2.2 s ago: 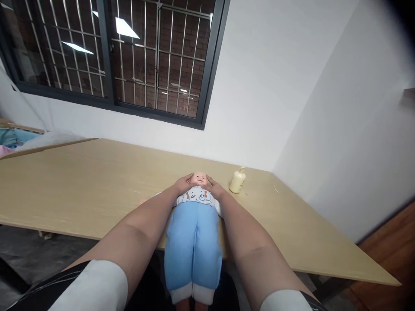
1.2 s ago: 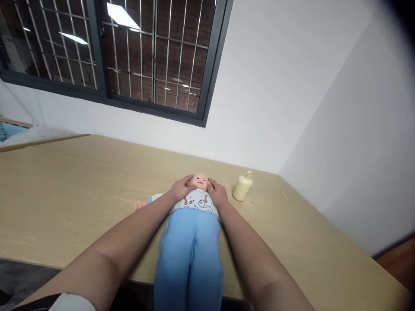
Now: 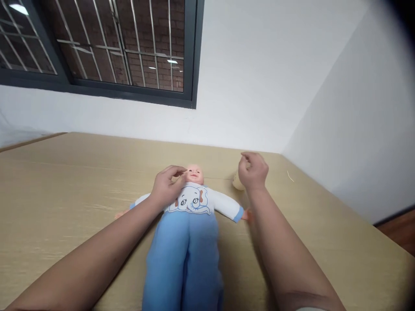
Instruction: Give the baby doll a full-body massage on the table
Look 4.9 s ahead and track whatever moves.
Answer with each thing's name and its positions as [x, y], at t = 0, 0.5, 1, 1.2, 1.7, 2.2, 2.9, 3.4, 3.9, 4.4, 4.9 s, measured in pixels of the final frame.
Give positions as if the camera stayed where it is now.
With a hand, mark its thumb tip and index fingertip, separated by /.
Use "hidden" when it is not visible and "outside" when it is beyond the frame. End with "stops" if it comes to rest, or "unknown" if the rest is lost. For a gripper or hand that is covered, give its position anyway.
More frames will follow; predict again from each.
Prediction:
left hand: [188, 175]/[188, 174] [239, 152]/[244, 165] [224, 152]/[232, 161] [205, 159]/[212, 165] [180, 163]/[200, 166] [179, 164]/[202, 167] stops
right hand: [243, 159]/[239, 155] [251, 169]/[248, 156] [251, 168]/[248, 156] [253, 167]/[251, 154] [170, 205]/[176, 177] [160, 223]/[179, 184] [160, 224]/[177, 183] [156, 241]/[176, 195] [174, 213]/[190, 181] [161, 219]/[179, 178] [160, 240]/[180, 193]

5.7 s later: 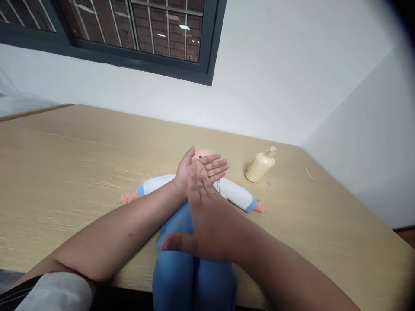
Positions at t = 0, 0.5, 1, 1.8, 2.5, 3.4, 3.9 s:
baby doll in blue and white outfit: [182, 225] [182, 225] [197, 207] [208, 221] [201, 211] [207, 219] [206, 211]
left hand: [195, 147]/[220, 157] [197, 146]/[219, 157] [189, 178]/[193, 175] [206, 239]/[226, 201] [203, 221]/[202, 171] [207, 237]/[225, 195] [207, 225]/[213, 186]
right hand: [162, 240]/[190, 173] [181, 202]/[196, 163] [198, 253]/[181, 228] [217, 200]/[214, 176] [211, 206]/[212, 177] [222, 202]/[219, 176] [220, 203]/[219, 175]

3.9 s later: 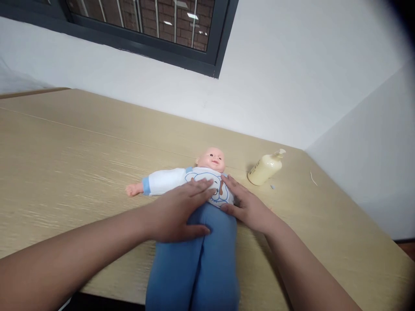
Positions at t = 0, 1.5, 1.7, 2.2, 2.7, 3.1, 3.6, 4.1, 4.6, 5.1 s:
baby doll in blue and white outfit: [206, 216] [218, 223] [212, 219] [195, 227] [207, 218] [206, 212] [206, 210] [206, 195] stops
left hand: [206, 232]/[215, 188] [211, 246]/[237, 205] [207, 237]/[225, 192] [200, 223]/[211, 175] [196, 198]/[198, 170] [172, 188]/[180, 176] [159, 178]/[150, 168] [156, 165]/[152, 169] [156, 164]/[151, 169] [156, 168]/[152, 169]

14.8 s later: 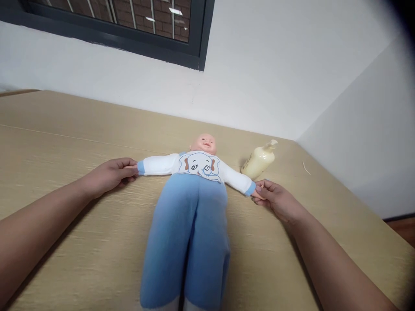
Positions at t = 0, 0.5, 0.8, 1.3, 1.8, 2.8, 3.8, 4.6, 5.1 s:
left hand: [141, 171]/[138, 174] [142, 171]/[138, 174] [141, 171]/[138, 175] [140, 171]/[137, 174] [141, 170]/[138, 174] [140, 171]/[134, 175] [146, 158]/[149, 153] [190, 176]/[192, 155] [154, 151]/[146, 154]
right hand: [256, 187]/[254, 189] [256, 189]/[254, 187] [253, 190]/[253, 189] [255, 187]/[253, 189] [255, 187]/[252, 188] [256, 184]/[254, 190] [254, 180]/[254, 176] [213, 180]/[218, 161] [246, 164]/[250, 159]

